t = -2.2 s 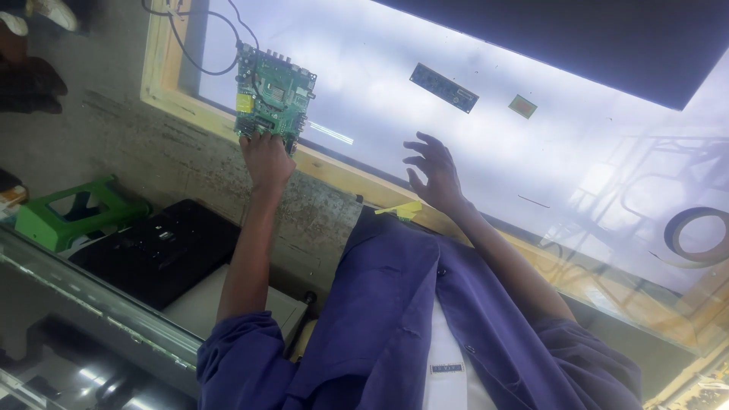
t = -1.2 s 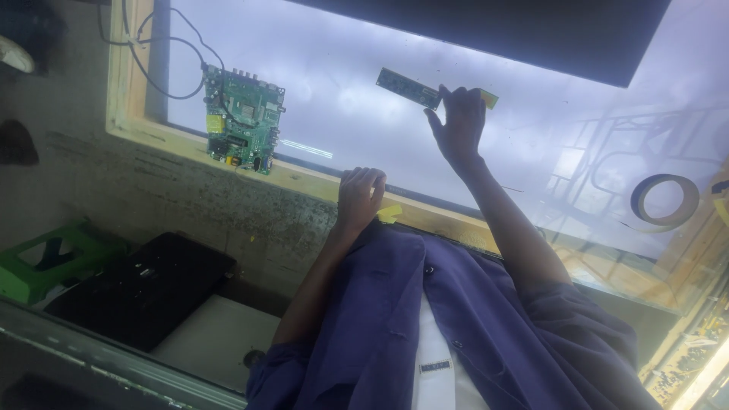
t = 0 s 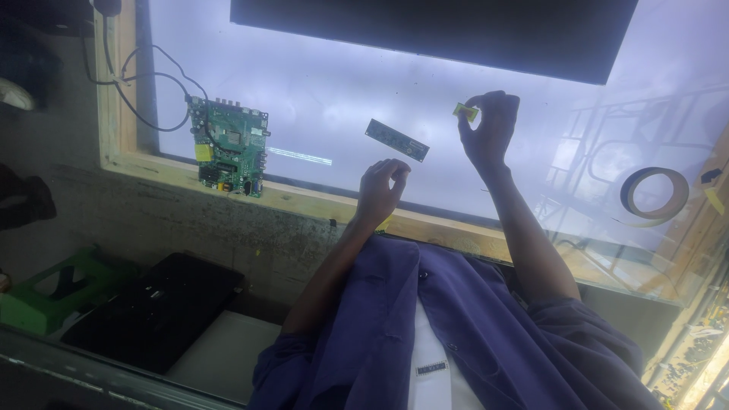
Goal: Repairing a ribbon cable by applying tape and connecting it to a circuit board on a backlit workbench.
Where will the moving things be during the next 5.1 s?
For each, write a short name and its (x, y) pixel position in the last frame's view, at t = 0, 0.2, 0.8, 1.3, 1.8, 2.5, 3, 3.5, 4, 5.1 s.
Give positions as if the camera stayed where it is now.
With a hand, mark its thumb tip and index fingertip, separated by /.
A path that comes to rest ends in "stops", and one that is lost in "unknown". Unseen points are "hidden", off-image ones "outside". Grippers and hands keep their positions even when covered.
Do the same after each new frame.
narrow green circuit board: (396, 140) (396, 140) (396, 140) (396, 140) (396, 140) (396, 140) (396, 140) (396, 140) (392, 151) (468, 189)
small yellow-green flex ribbon piece: (465, 112) (465, 114) (458, 216) (459, 235) (476, 274) (477, 275) (487, 253) (499, 140) stops
left hand: (405, 171)/(408, 171) (411, 171)/(413, 172) (443, 220)/(438, 217) (442, 238)/(441, 229) (450, 275)/(448, 260) (446, 276)/(452, 276) (430, 263)/(439, 265) (360, 209)/(358, 212) (379, 168)/(381, 161) (390, 214)/(386, 220)
right hand: (465, 111)/(470, 106) (465, 117)/(467, 111) (440, 225)/(450, 219) (455, 241)/(460, 241) (492, 250)/(493, 274) (488, 249)/(493, 271) (498, 236)/(510, 248) (515, 141)/(525, 127) (411, 167)/(418, 154) (463, 230)/(470, 222)

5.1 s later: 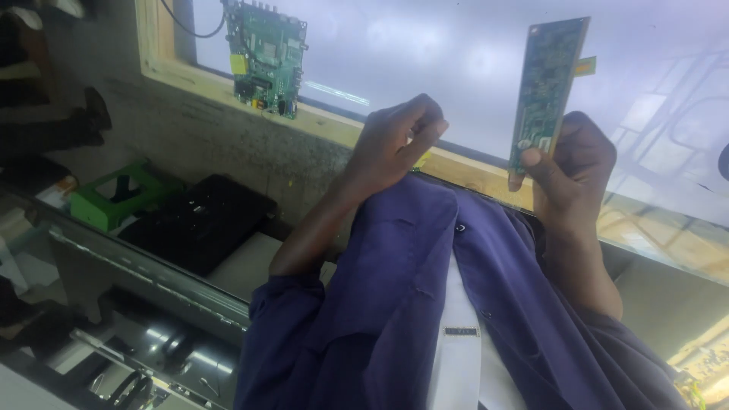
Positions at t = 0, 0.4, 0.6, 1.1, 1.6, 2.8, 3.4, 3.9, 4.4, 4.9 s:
narrow green circuit board: (548, 93) (505, 104) (491, 101) (473, 110) (461, 114) (472, 125) (512, 116) (586, 230) (646, 238) (618, 141)
yellow tape backing scrap: (418, 155) (418, 154) (411, 145) (357, 145) (319, 154) (451, 77) (455, 39) (459, 50) stops
left hand: (437, 131)/(432, 139) (400, 161)/(394, 163) (398, 161)/(394, 163) (359, 157)/(357, 159) (333, 156)/(334, 155) (482, 27)/outside (457, 65)/(454, 63) (559, 232)/(532, 251) (638, 249)/(594, 266) (559, 168)/(547, 169)
right hand: (524, 154)/(534, 148) (507, 138)/(518, 143) (496, 135)/(508, 138) (484, 136)/(493, 139) (477, 137)/(487, 140) (469, 154)/(472, 156) (493, 147)/(495, 153) (555, 272)/(553, 264) (618, 282)/(608, 271) (612, 166)/(606, 166)

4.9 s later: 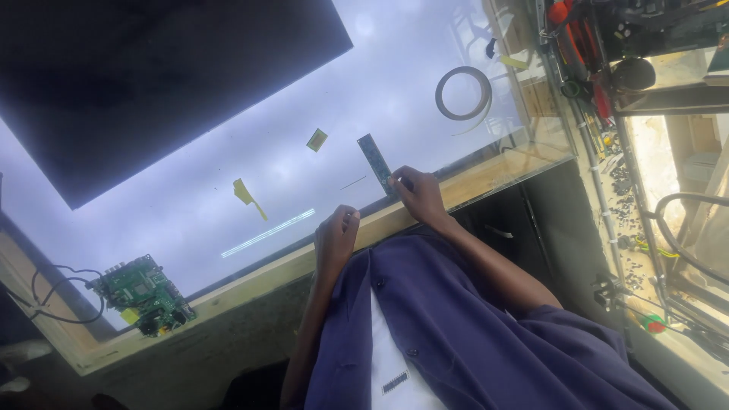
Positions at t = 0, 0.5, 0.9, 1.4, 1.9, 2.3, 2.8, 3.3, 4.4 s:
narrow green circuit board: (377, 164) (370, 151) stops
roll of black tape: (464, 93) (464, 93) (457, 98) (368, 188) (340, 247) (337, 248) (340, 251) (341, 249) (351, 246)
left hand: (354, 213)/(355, 216) (360, 210)/(362, 212) (371, 192)/(372, 193) (376, 223)/(383, 199) (363, 298)/(368, 291) (339, 316)/(362, 284) (351, 315)/(367, 302) (355, 308)/(365, 293) (366, 305)/(369, 267)
right hand: (391, 178)/(392, 179) (446, 126)/(436, 121) (463, 119)/(465, 119) (376, 235)/(376, 218) (373, 287)/(382, 261) (358, 290)/(371, 296) (363, 308)/(367, 304) (367, 303)/(370, 304) (373, 297)/(378, 300)

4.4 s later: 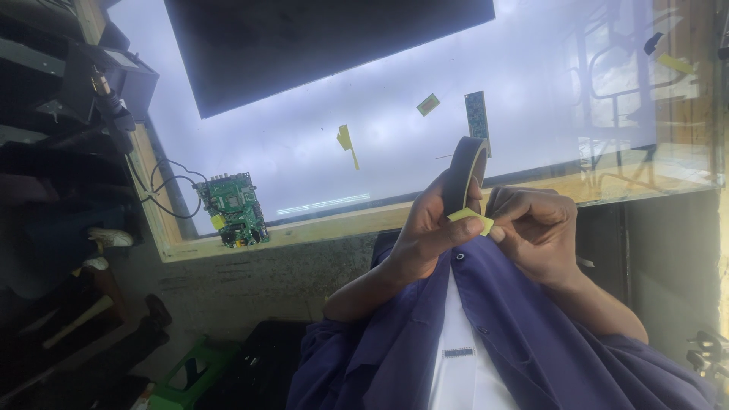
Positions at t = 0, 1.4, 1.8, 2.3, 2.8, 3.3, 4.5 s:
roll of black tape: (466, 178) (457, 173) (451, 170) (457, 172) (455, 171) (456, 168) (457, 165)
left hand: (481, 224)/(487, 195) (474, 212)/(480, 205) (455, 204)/(466, 210) (461, 202)/(474, 208) (465, 198)/(475, 206) (465, 201)/(473, 208) (467, 207)/(482, 186)
right hand: (485, 223)/(487, 230) (481, 204)/(481, 211) (490, 202)/(479, 202) (479, 198)/(477, 195) (482, 194)/(478, 198) (483, 195)/(484, 185) (484, 201)/(477, 196)

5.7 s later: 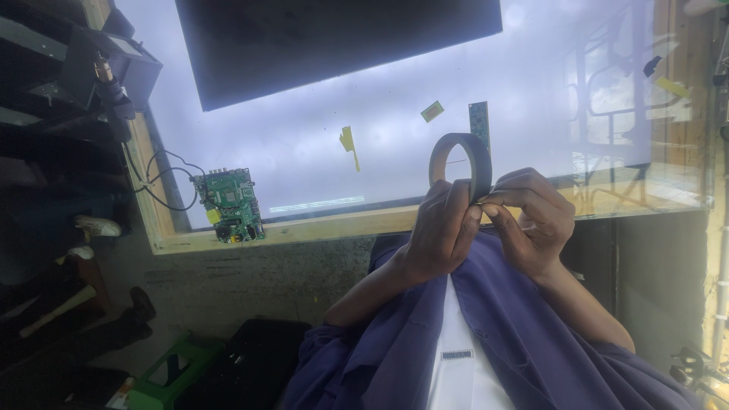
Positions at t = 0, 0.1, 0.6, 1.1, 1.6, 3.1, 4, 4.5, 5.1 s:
roll of black tape: (460, 171) (462, 172) (461, 173) (460, 172) (459, 171) (453, 173) (472, 182) (500, 188) outside
left hand: (475, 205)/(484, 206) (470, 202)/(485, 204) (465, 203)/(482, 201) (468, 204)/(478, 214) (477, 205)/(480, 208) (469, 199)/(457, 227) (462, 187)/(445, 217) (486, 178)/(469, 194) (452, 175)/(461, 172)
right hand: (485, 202)/(480, 199) (509, 217)/(477, 189) (478, 199)/(486, 197) (484, 184)/(490, 183) (485, 190)/(497, 190) (481, 191)/(490, 195) (501, 178)/(473, 155) (513, 191)/(507, 186) outside

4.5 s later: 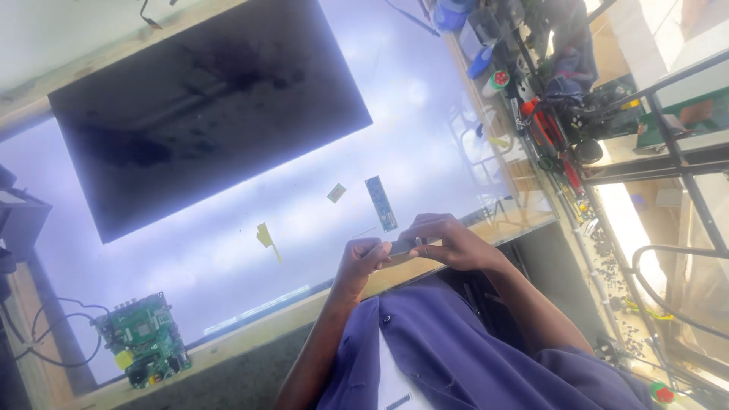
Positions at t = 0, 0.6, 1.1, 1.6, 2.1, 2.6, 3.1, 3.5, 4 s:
roll of black tape: (401, 247) (606, 45) (615, 41) (624, 37) (633, 34) hidden hidden hidden hidden
left hand: (390, 241)/(381, 258) (362, 246)/(369, 242) (321, 257)/(321, 253) (320, 264)/(323, 260) (322, 262)/(325, 256) (323, 260)/(325, 254) (325, 257)/(326, 252) (277, 253)/(261, 256) (281, 241)/(273, 242)
right hand: (407, 249)/(403, 245) (611, 59)/(614, 55) unknown

